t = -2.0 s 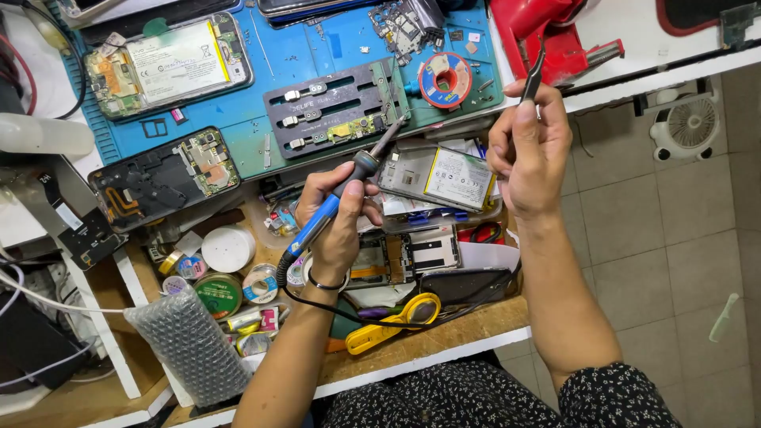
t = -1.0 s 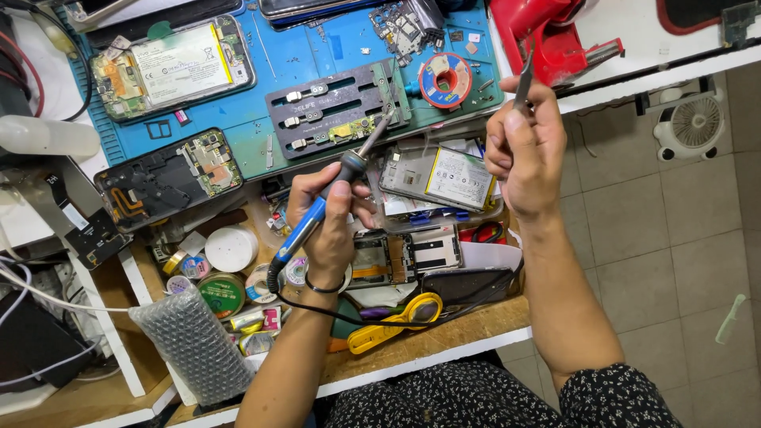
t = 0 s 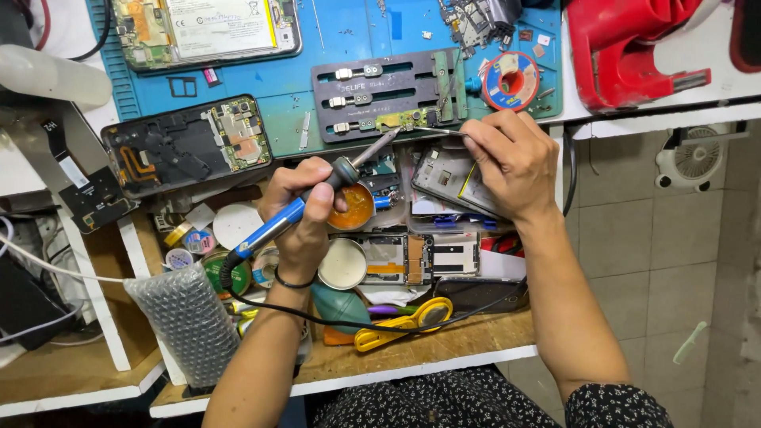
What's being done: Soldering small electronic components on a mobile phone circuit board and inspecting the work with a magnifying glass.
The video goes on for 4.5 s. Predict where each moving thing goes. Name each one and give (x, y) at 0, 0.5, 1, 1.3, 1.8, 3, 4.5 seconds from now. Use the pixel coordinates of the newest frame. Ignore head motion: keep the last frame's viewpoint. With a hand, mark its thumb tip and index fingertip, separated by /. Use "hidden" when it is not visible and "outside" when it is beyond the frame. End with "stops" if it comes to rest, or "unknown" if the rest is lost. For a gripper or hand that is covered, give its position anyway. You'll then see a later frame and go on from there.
blue-handled soldering iron: (302, 204) (307, 203) (311, 202) (312, 200) (313, 198) (311, 200) (376, 190)
curved metal tweezers: (457, 133) (453, 132) (452, 133) (452, 133) (453, 133) (453, 132) (461, 152)
left hand: (326, 185)/(327, 174) (331, 187)/(334, 181) (334, 184)/(337, 178) (335, 183)/(338, 176) (337, 181)/(339, 174) (334, 182)/(337, 176) (403, 172)/(399, 155)
right hand: (467, 135)/(460, 132) (462, 131)/(460, 132) (460, 132)/(460, 134) (461, 131)/(460, 134) (461, 131)/(459, 133) (461, 131)/(460, 133) (470, 148)/(471, 149)

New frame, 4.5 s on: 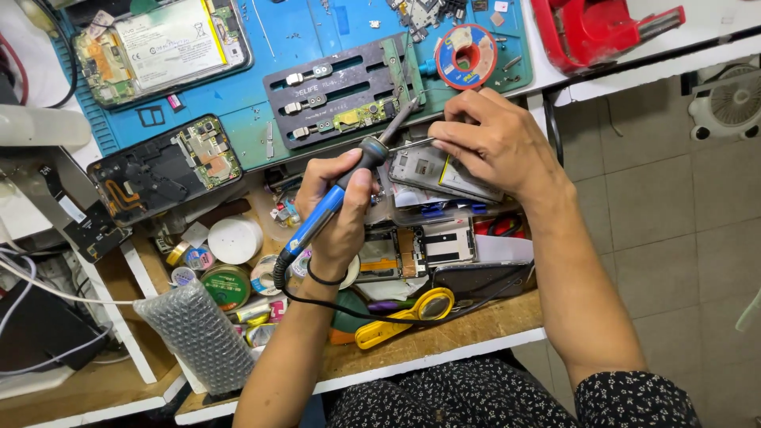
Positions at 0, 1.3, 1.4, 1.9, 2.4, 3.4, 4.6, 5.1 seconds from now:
blue-handled soldering iron: (338, 191) (340, 187) (340, 187) (338, 187) (336, 187) (274, 222) (282, 216) (284, 215)
curved metal tweezers: (426, 140) (427, 144) (427, 144) (426, 144) (427, 143) (414, 124) stops
left hand: (362, 170)/(357, 152) (362, 165)/(361, 150) (363, 164)/(361, 149) (362, 165)/(359, 151) (358, 161)/(356, 149) (290, 203)/(288, 189) (298, 198)/(296, 186) (299, 195)/(299, 185)
right hand: (433, 135)/(435, 135) (433, 138)/(438, 139) (432, 140)/(437, 139) (434, 139)/(437, 139) (435, 138)/(438, 138) (424, 123)/(419, 124) stops

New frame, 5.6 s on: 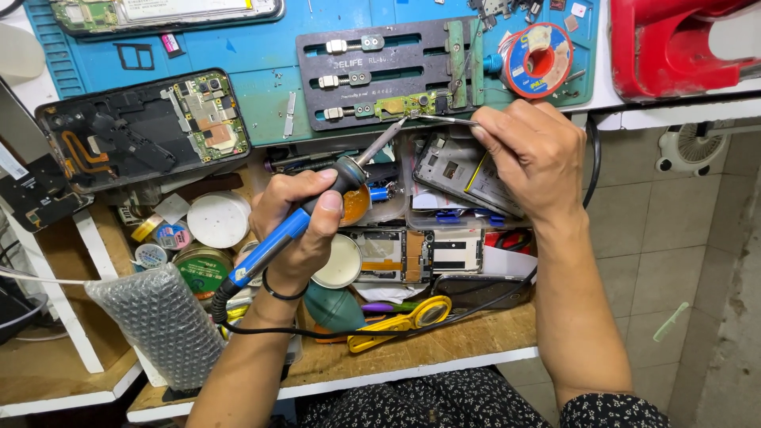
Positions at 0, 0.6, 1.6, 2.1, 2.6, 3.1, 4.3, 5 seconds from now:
blue-handled soldering iron: (307, 210) (307, 211) (307, 212) (307, 211) (308, 211) (310, 212) (404, 211) (397, 205)
curved metal tweezers: (465, 121) (465, 123) (466, 122) (466, 123) (464, 123) (465, 123) (599, 77) (588, 78)
left hand: (328, 189)/(327, 176) (327, 189)/(327, 178) (326, 189)/(328, 177) (328, 193)/(329, 179) (334, 193)/(333, 180) (337, 192)/(333, 180) (435, 192)/(424, 175) (424, 185)/(416, 166)
right hand: (477, 122)/(469, 124) (477, 122)/(470, 124) (477, 121)/(470, 125) (478, 123)/(470, 125) (477, 122)/(471, 128) (477, 121)/(472, 129) (599, 98)/(573, 107) (590, 99)/(572, 110)

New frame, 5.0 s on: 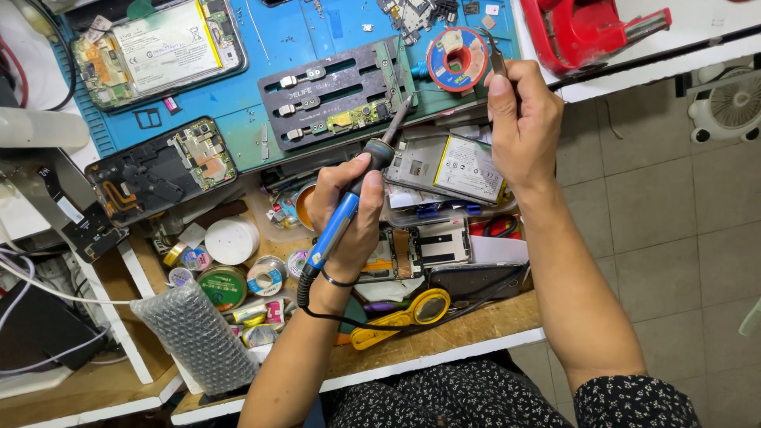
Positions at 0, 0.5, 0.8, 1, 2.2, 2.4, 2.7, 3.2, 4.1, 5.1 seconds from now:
blue-handled soldering iron: (352, 197) (353, 196) (296, 222) (268, 235) (297, 229) (298, 226) (301, 226) (301, 227) (304, 230) (327, 238)
curved metal tweezers: (497, 62) (497, 62) (479, 73) (428, 111) (400, 127) stops
left hand: (372, 177)/(364, 162) (372, 174)/(364, 160) (314, 200)/(303, 190) (283, 207)/(276, 196) (315, 204)/(313, 196) (316, 202)/(313, 193) (319, 201)/(317, 194) (320, 205)/(318, 197) (324, 205)/(320, 198) (345, 208)/(339, 197)
right hand: (499, 79)/(496, 92) (499, 79)/(497, 93) (482, 87)/(479, 89) (436, 117)/(437, 120) (406, 130)/(413, 133) stops

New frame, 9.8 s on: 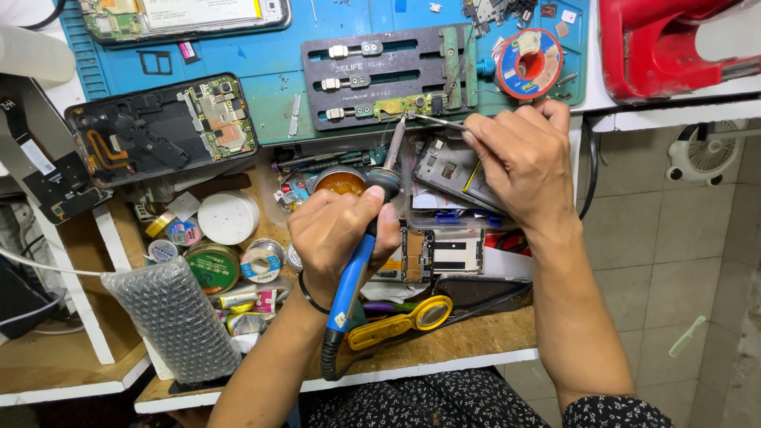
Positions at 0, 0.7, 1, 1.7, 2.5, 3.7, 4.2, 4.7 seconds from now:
blue-handled soldering iron: (367, 239) (369, 238) (368, 238) (367, 237) (348, 256) (434, 215) stops
curved metal tweezers: (458, 126) (458, 127) (458, 126) (458, 126) (457, 126) (538, 94) stops
left hand: (391, 205)/(386, 194) (390, 204)/(386, 193) (389, 203)/(386, 191) (389, 203)/(387, 193) (376, 222)/(370, 210) (460, 194)/(460, 174) stops
right hand: (465, 130)/(467, 133) (465, 130)/(466, 133) (465, 130)/(466, 133) (463, 129)/(466, 134) (465, 130)/(467, 135) (545, 104)/(534, 108) stops

